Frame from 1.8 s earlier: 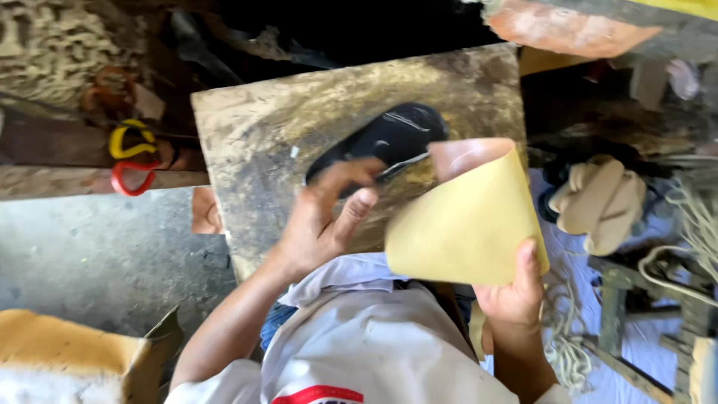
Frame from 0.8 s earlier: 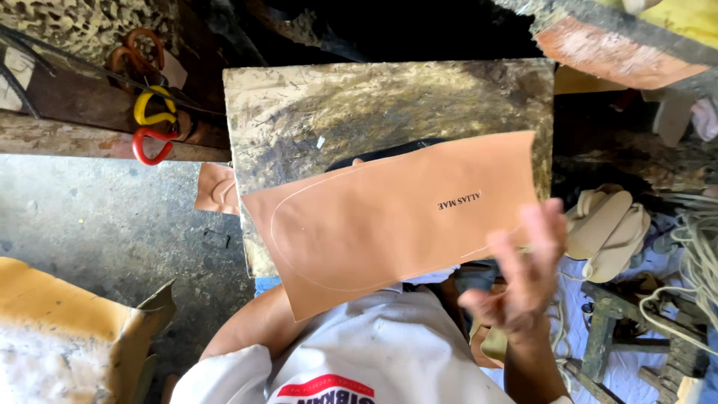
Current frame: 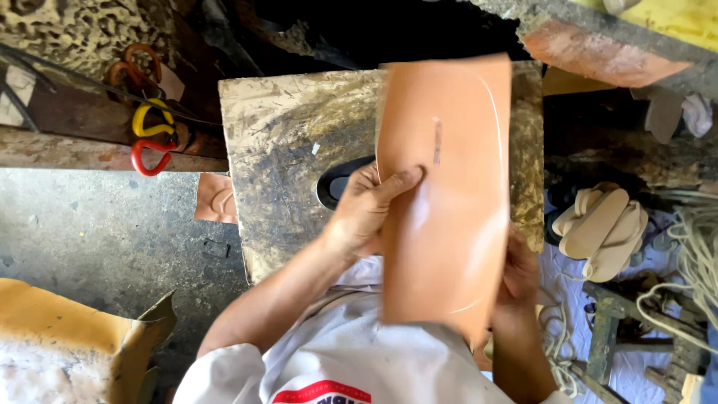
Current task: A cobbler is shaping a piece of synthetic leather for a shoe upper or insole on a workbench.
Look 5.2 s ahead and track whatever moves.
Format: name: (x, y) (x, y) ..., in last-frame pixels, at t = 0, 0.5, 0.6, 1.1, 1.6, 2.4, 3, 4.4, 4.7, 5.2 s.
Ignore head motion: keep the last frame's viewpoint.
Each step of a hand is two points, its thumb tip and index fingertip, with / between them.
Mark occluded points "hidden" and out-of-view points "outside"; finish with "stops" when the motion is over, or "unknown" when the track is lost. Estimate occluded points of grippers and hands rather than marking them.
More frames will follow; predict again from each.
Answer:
tan synthetic leather piece with yellow backing: (445, 196) (482, 207) (474, 205) (448, 185) (427, 177) (331, 240) (401, 183) (429, 167) stops
left hand: (428, 177)/(426, 158) (409, 233)/(405, 221) (380, 230)/(378, 225) (346, 231)/(350, 219) (329, 225)/(329, 226) (313, 227)/(318, 228) (319, 212)/(304, 244) (330, 231)/(342, 213) (326, 219)/(325, 210) (320, 206)/(322, 205)
right hand: (493, 240)/(484, 236) (501, 216)/(501, 191) (493, 217)/(499, 193) (440, 205)/(472, 180) (433, 195)/(464, 168) (368, 231)/(359, 202) (411, 202)/(418, 197) (430, 200)/(440, 179) (449, 212)/(461, 191) (444, 194)/(456, 173)

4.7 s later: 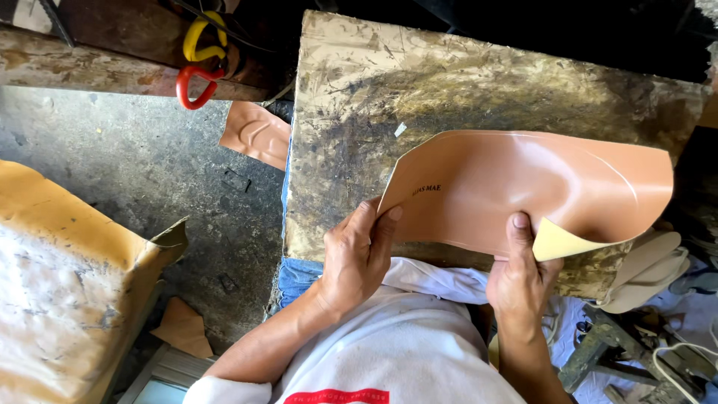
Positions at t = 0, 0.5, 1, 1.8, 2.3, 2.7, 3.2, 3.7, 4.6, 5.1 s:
tan synthetic leather piece with yellow backing: (527, 189) (536, 189) (546, 190) (536, 191) (390, 225) (394, 224) (501, 184) (390, 244) (488, 209) (482, 220)
left hand: (395, 220)/(396, 207) (394, 202)/(394, 200) (402, 220)/(408, 205) (397, 207)/(401, 198) (384, 218)/(398, 199) (387, 207)/(389, 203) (396, 195)/(373, 210) (390, 203)/(390, 205) (393, 189)/(395, 186) (390, 194)/(393, 192)
right hand: (522, 232)/(544, 212) (534, 218)/(554, 196) (538, 220)/(565, 198) (533, 217)/(549, 203) (443, 261)/(451, 224) (437, 260)/(449, 220) (509, 225)/(523, 206) (432, 266)/(428, 241) (502, 216)/(529, 209) (489, 218)/(519, 206)

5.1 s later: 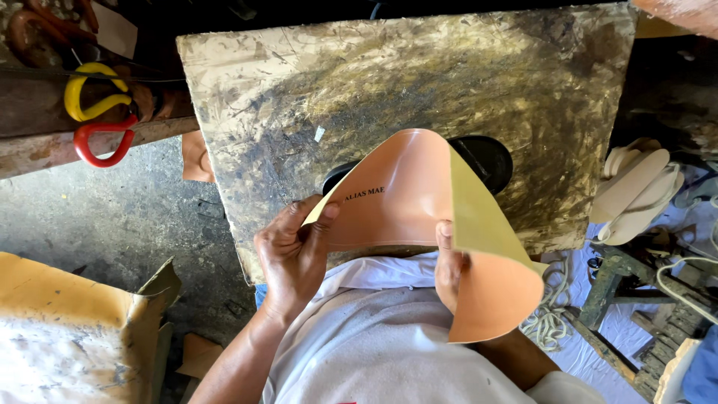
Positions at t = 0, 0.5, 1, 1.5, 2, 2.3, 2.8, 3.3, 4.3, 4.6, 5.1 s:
tan synthetic leather piece with yellow backing: (432, 208) (428, 193) (403, 196) (444, 172) (446, 170) (449, 173) (446, 171) (420, 181) (433, 173) (422, 182) (443, 196)
left hand: (328, 207)/(331, 204) (329, 204)/(331, 198) (341, 203)/(333, 210) (411, 249)/(393, 188) (407, 240)/(391, 178) (396, 232)/(391, 174) (408, 260)/(389, 195) (323, 211)/(306, 196) (358, 212)/(333, 187) (361, 206)/(360, 215) (353, 208)/(362, 208)
right hand: (443, 201)/(471, 180) (441, 206)/(471, 180) (439, 217)/(440, 198) (454, 211)/(463, 225) (463, 209)/(468, 227) (463, 207)/(475, 180) (462, 202)/(477, 193) (447, 200)/(459, 180) (453, 193)/(459, 188) (449, 187)/(461, 170) (440, 199)/(449, 181)

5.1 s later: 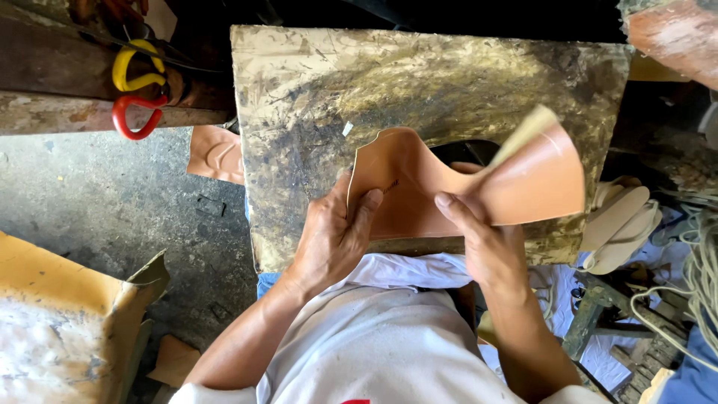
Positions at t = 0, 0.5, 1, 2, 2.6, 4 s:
tan synthetic leather piece with yellow backing: (454, 193) (458, 177) (458, 175) (451, 178) (418, 181) (436, 165)
left hand: (370, 197)/(378, 199) (370, 187)/(378, 194) (368, 193)/(369, 192) (353, 186)/(356, 189) (354, 194)/(355, 193) (430, 246)/(402, 192)
right hand: (450, 197)/(459, 183) (449, 194)/(480, 164) (453, 185)/(479, 166) (413, 200)/(454, 168) (413, 186)/(427, 185) (428, 182)/(446, 187)

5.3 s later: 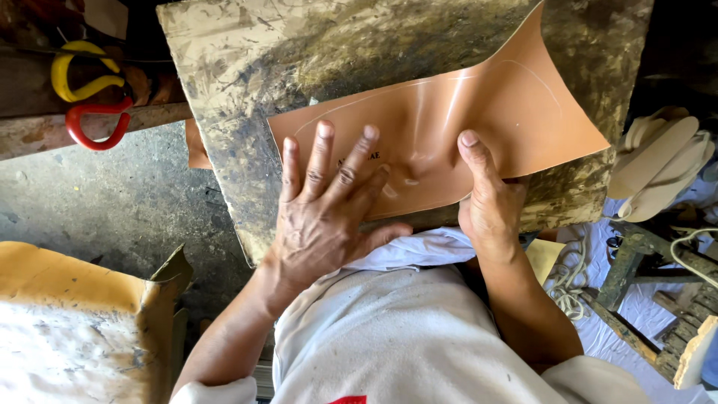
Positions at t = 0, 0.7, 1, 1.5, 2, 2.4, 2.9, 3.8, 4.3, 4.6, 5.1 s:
tan synthetic leather piece with yellow backing: (438, 137) (429, 151) (444, 158) (433, 154) (444, 141) (435, 143) (436, 157) (436, 171) (428, 169) stops
left hand: (413, 231)/(392, 167) (420, 229)/(394, 168) (407, 243)/(374, 167) (319, 202)/(322, 198) (346, 212)/(340, 220) (316, 194)/(306, 224) (316, 191)/(311, 209) (323, 162)/(318, 183) (324, 170)/(298, 201) (324, 168)/(295, 199) (313, 168)/(304, 202)
right hand: (460, 161)/(486, 131) (453, 183)/(488, 157) (479, 199)/(497, 179) (388, 228)/(412, 179) (390, 214)/(402, 162) (411, 206)/(401, 164) (427, 200)/(401, 176) (396, 225)/(397, 172) (387, 233)/(375, 175) (381, 229)/(369, 176) (368, 225)/(360, 178)

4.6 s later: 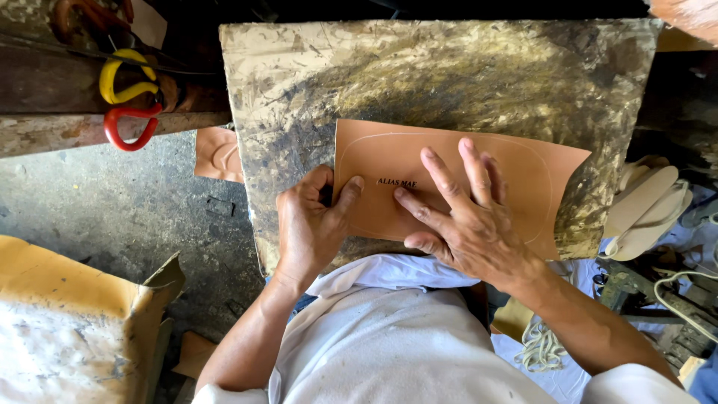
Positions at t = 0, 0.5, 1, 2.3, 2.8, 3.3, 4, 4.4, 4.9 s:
tan synthetic leather piece with yellow backing: (454, 185) (454, 189) (494, 172) (483, 184) (477, 194) (434, 133) (438, 128) (460, 142) (531, 171)
left hand: (355, 180)/(326, 206) (352, 178)/(337, 209) (397, 112)/(392, 116) (379, 156)/(388, 133) (357, 232)/(364, 219) (426, 299)/(405, 245) (437, 258)/(421, 188) (399, 224)/(395, 198) (415, 185)/(378, 129)
right hand: (407, 241)/(397, 190) (395, 237)/(387, 192) (469, 185)/(449, 145) (435, 167)/(421, 137) (479, 257)/(475, 255) (478, 208)/(476, 176) (458, 216)/(439, 181) (503, 250)/(472, 218) (529, 248)/(503, 203)

